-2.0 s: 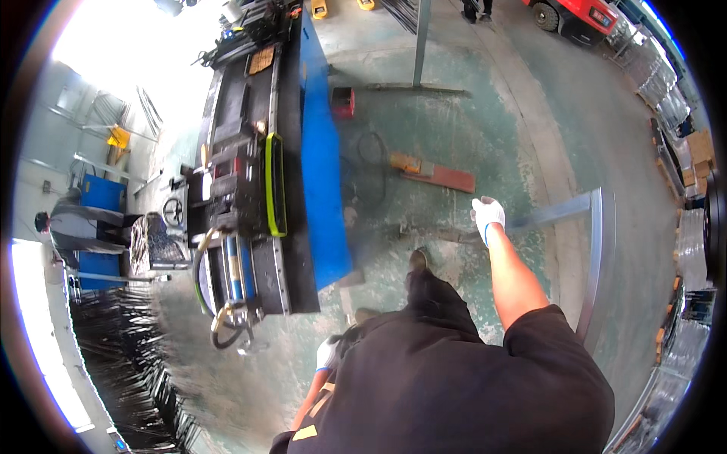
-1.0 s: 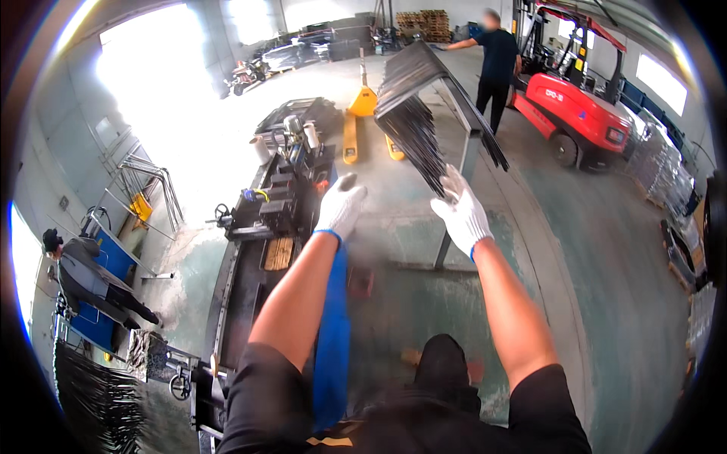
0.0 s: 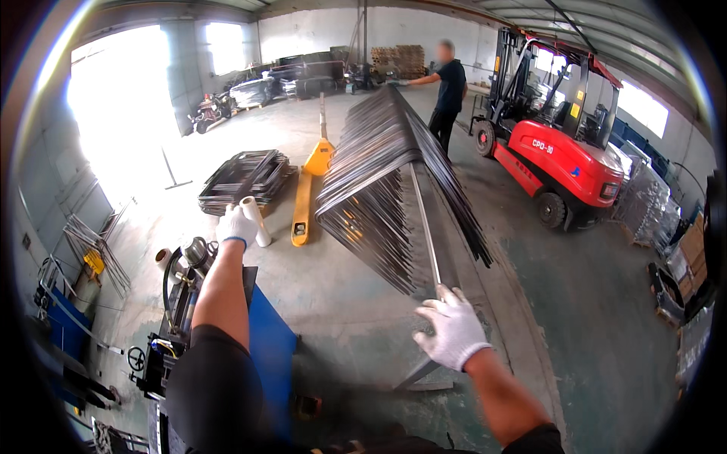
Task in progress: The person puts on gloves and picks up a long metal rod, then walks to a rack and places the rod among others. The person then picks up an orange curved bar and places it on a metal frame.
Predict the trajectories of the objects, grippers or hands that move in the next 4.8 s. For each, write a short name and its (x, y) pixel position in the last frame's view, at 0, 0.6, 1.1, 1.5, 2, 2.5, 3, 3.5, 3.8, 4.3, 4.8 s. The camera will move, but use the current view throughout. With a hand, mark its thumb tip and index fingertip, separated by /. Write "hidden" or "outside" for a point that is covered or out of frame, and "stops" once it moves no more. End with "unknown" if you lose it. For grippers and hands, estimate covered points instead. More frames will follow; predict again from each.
left hand: (249, 218)/(241, 211) (258, 208)/(253, 205) (353, 359)/(353, 362) (378, 433)/(378, 433) outside outside outside outside unknown
right hand: (419, 331)/(423, 309) (425, 333)/(429, 315) (433, 347)/(427, 329) (441, 356)/(449, 348) (421, 329)/(430, 312) (414, 387)/(408, 374) outside unknown

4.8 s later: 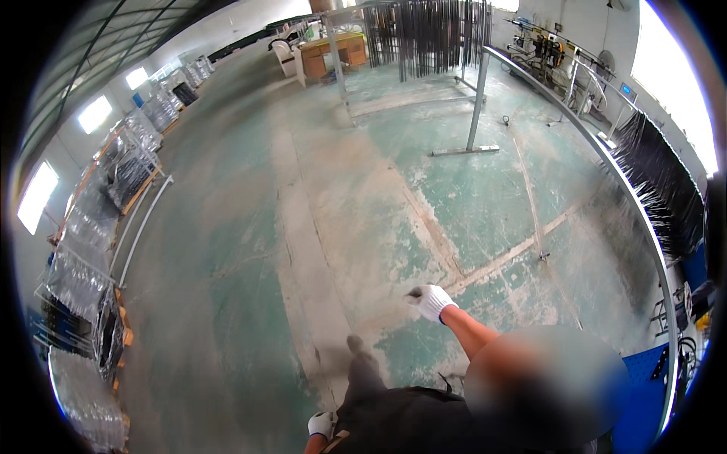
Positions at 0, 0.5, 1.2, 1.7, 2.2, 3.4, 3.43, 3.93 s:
left hand: (332, 412)/(333, 415) (293, 267)/(293, 270) (290, 162)/(291, 165) (285, 88)/(287, 88) (284, 101)/(285, 102) (301, 81)/(301, 84) (303, 79)/(303, 82) (338, 53)/(339, 54)
right hand: (406, 301)/(411, 298) (439, 291)/(440, 296) (347, 109)/(352, 113) (352, 92)/(353, 96) (319, 62)/(321, 64) (332, 48)/(334, 50) (335, 48)/(337, 51) (351, 71)/(352, 75)

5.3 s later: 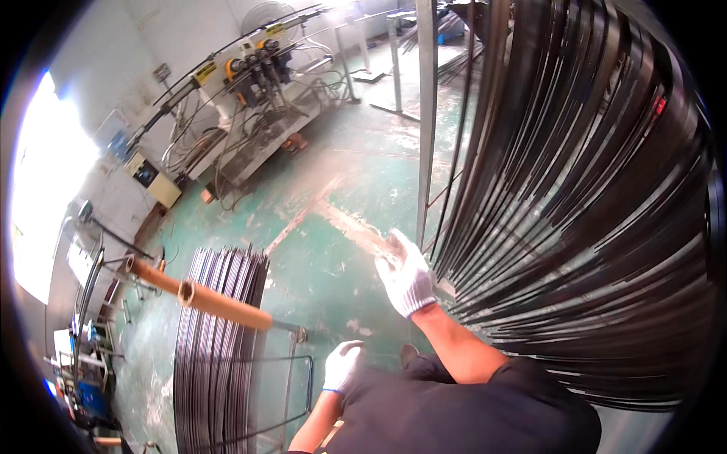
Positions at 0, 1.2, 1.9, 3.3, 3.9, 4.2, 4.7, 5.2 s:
wheeled metal rack hung with black bent tubes: (562, 210) (552, 171) (546, 184) (585, 392) (612, 439) outside hidden hidden
left hand: (357, 349)/(360, 344) (471, 66)/(478, 73) (521, 69)/(520, 80) (617, 221)/(626, 272) (668, 346)/(656, 374) unknown
right hand: (381, 260)/(400, 235) (457, 147)/(467, 158) (463, 174)/(469, 179) outside outside unknown

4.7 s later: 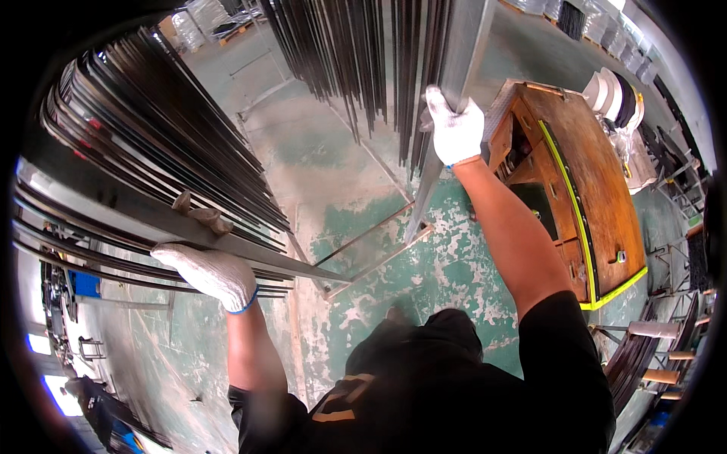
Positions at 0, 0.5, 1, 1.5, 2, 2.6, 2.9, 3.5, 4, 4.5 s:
wheeled metal rack hung with black bent tubes: (301, 131) (352, 24) outside outside outside outside outside outside outside outside
left hand: (149, 259)/(184, 195) (252, 52)/(262, 52) outside/(324, 1) outside outside outside outside outside outside outside
right hand: (428, 90)/(430, 97) (408, 19)/(410, 27) outside outside outside outside outside outside outside outside

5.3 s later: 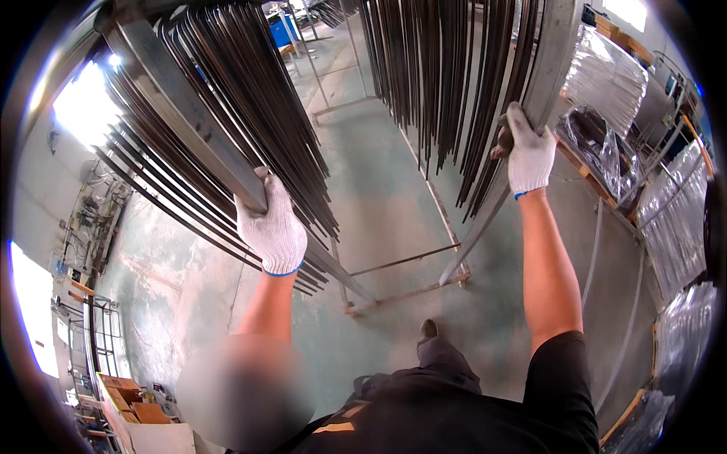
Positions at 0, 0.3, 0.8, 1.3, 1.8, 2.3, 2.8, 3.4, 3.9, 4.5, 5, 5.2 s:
wheeled metal rack hung with black bent tubes: (352, 131) (350, 91) (339, 54) (332, 40) (324, 31) (318, 27) (312, 19) (335, 32) stops
left hand: (271, 178)/(266, 173) (286, 114)/(284, 113) (297, 60)/(295, 63) (288, 40)/(287, 44) (288, 30)/(288, 35) (288, 27)/(286, 30) (281, 27)/(278, 30) (327, 117)/(328, 119) (321, 134)/(320, 138) (424, 184)/(424, 187) (511, 303)/(511, 302) (540, 359)/(539, 360)
right hand: (513, 107)/(505, 118) (462, 62)/(460, 74) (415, 26)/(414, 34) (377, 10)/(378, 16) (358, 5)/(359, 11) (347, 3)/(349, 8) (334, 4)/(338, 7) (347, 58)/(353, 66) (382, 247)/(376, 257) (418, 256)/(417, 267) (315, 311)/(317, 306) (349, 305)/(351, 299)

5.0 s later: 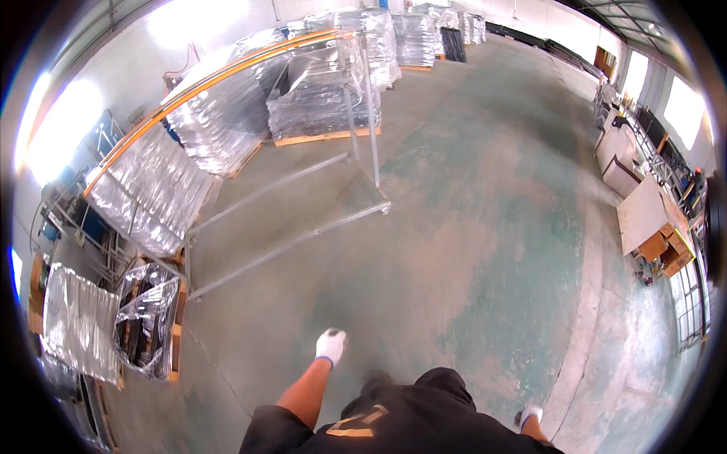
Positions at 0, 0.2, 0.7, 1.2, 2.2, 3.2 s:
empty wheeled metal rack with orange top bars: (270, 153) (270, 153) (270, 153) (270, 153) (308, 154) (297, 159)
left hand: (343, 333)/(342, 334) (349, 260)/(349, 260) (384, 225)/(384, 228) (350, 228)/(349, 235) (467, 248)/(467, 252) (442, 217)/(442, 226)
right hand: (528, 401)/(525, 406) (494, 402)/(489, 407) (455, 184)/(460, 185) (386, 51)/(390, 45) (374, 53)/(375, 54) (335, 43)/(331, 44)

